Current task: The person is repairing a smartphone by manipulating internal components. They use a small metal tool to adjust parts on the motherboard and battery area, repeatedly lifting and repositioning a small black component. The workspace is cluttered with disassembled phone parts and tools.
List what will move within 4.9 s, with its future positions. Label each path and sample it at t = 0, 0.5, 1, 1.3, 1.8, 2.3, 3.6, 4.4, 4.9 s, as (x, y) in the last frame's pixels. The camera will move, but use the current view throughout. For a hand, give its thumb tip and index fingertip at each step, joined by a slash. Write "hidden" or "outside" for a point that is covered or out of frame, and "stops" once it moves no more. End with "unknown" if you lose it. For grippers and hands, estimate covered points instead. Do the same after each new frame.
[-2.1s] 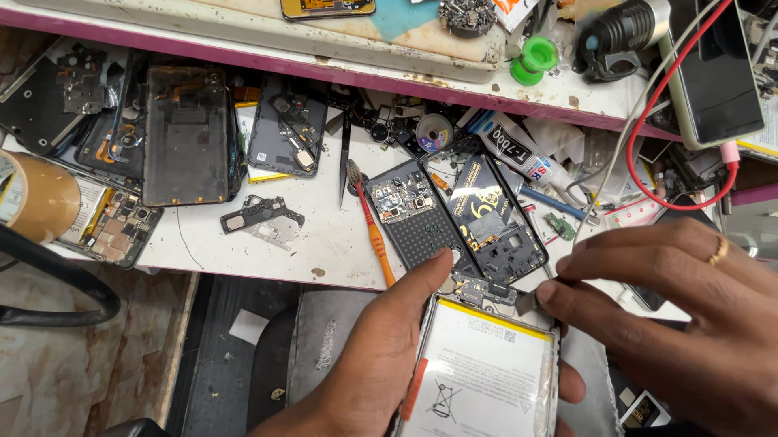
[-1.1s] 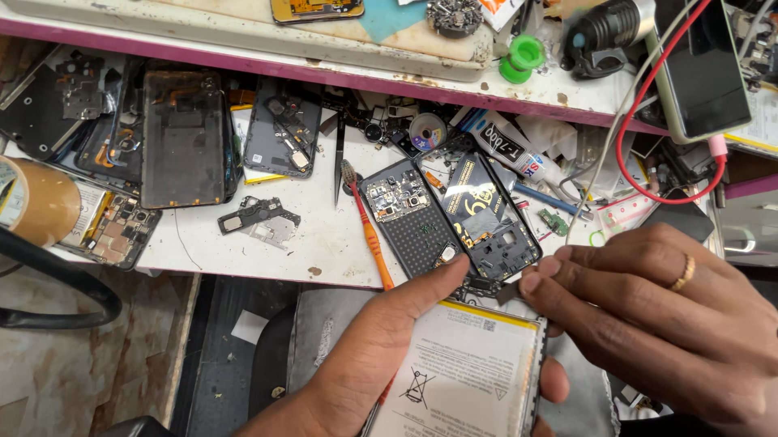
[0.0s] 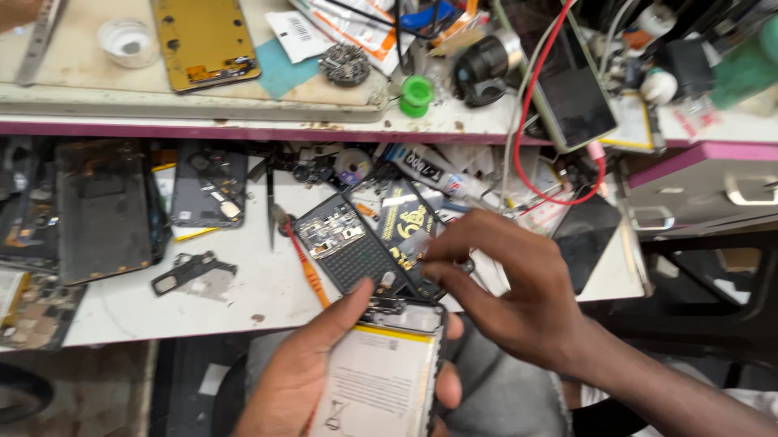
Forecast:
opened smartphone frame with white battery: (377, 388) (357, 361) (379, 367) (377, 364) (378, 363) (377, 366) (340, 337) (354, 332) (315, 304)
small flat metal pry blade: (413, 259) (479, 255) (471, 255) (493, 256) (454, 239) hidden hidden hidden (436, 183)
left hand: (356, 281)/(449, 324) (319, 249)/(401, 291) (326, 260)/(414, 290) (331, 262)/(414, 299) (327, 259)/(418, 301) (345, 265)/(405, 282) (299, 234)/(370, 264) (350, 252)/(357, 269) (292, 225)/(343, 247)
right hand: (436, 270)/(429, 233) (481, 227)/(482, 230) (468, 229)/(452, 227) (476, 236)/(468, 228) (464, 233)/(441, 214) (462, 220)/(445, 201) unknown

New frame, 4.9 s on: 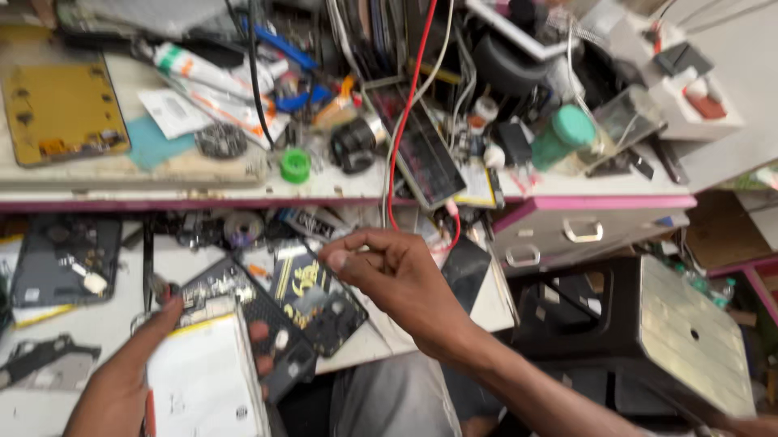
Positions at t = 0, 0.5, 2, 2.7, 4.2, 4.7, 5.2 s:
opened smartphone frame with white battery: (204, 388) (206, 406) (205, 395) (197, 386) (194, 397) (196, 390) (188, 387)
small flat metal pry blade: (315, 251) hidden (371, 302) stops
left hand: (176, 306)/(237, 321) (185, 319)/(234, 335) (109, 298)/(221, 303) (145, 252)/(231, 258) (56, 311)/(211, 304) (66, 315)/(200, 296) (79, 309)/(196, 300)
right hand: (332, 261)/(320, 265) (396, 283)/(391, 287) (354, 251)/(340, 242) (332, 297)/(327, 286) (307, 364)/(298, 321) (293, 386)/(291, 352) (337, 281)/(332, 259)

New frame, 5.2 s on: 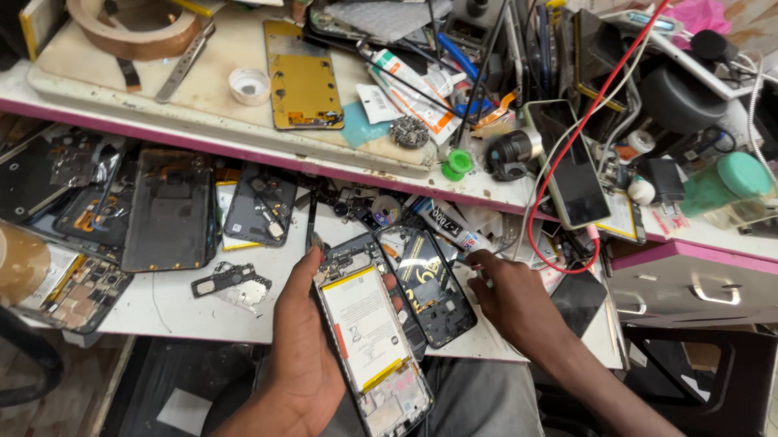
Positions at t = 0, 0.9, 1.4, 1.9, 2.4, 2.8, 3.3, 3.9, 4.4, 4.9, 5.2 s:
opened smartphone frame with white battery: (366, 333) (391, 306) (478, 283) (429, 321) (410, 319) (403, 313) (401, 310) (401, 312) (402, 309) (411, 317) (400, 331)
left hand: (310, 244)/(379, 262) (307, 248)/(376, 238) (349, 261)/(367, 266) (370, 255)/(458, 288) (385, 273)/(435, 286) (407, 293)/(421, 293) (421, 320)/(422, 308) (421, 321)/(423, 302) (426, 323)/(431, 303) (428, 332)/(430, 302) (402, 307)/(407, 301)
right hand: (473, 282)/(470, 261) (445, 327)/(437, 290) (526, 222)/(516, 216) (411, 244)/(406, 226) (467, 301)/(460, 302) (437, 343)/(445, 313) (436, 334)/(443, 313) (434, 331)/(438, 323) (438, 334)/(446, 310) (441, 332)/(447, 337) (434, 349)/(451, 347)

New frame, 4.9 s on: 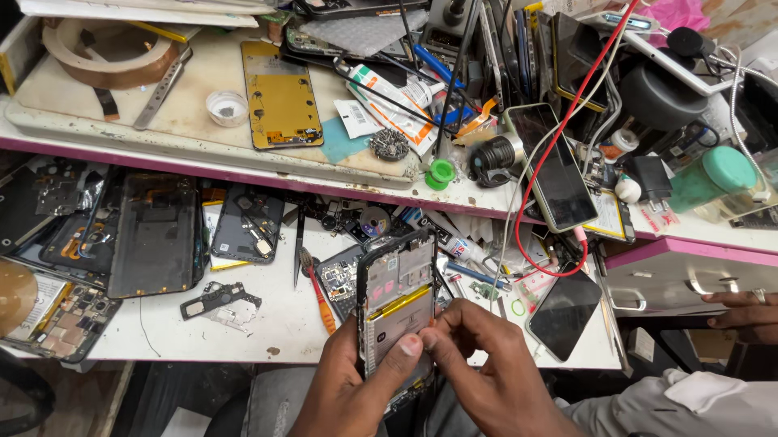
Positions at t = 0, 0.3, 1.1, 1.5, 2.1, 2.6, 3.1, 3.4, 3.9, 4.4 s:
opened smartphone frame with white battery: (399, 323) (389, 337) (397, 343) (392, 336) (382, 339) (382, 320) (380, 316) (377, 314) (379, 305) (399, 308)
left hand: (413, 338)/(417, 306) (388, 313)/(396, 306) (341, 293)/(430, 301) (346, 299)/(389, 303) (316, 283)/(408, 296) (355, 301)/(405, 299) (355, 290)/(405, 287) (344, 276)/(411, 286) (345, 276)/(409, 277) (399, 305)/(426, 289)
right hand: (429, 337)/(437, 341) (422, 354)/(440, 351) (428, 353)/(444, 351) (427, 338)/(440, 331) (419, 351)/(430, 341) (416, 320)/(418, 315) (419, 315)/(411, 315) (417, 312)/(410, 313) (408, 316)/(409, 306) (432, 320)/(436, 319)

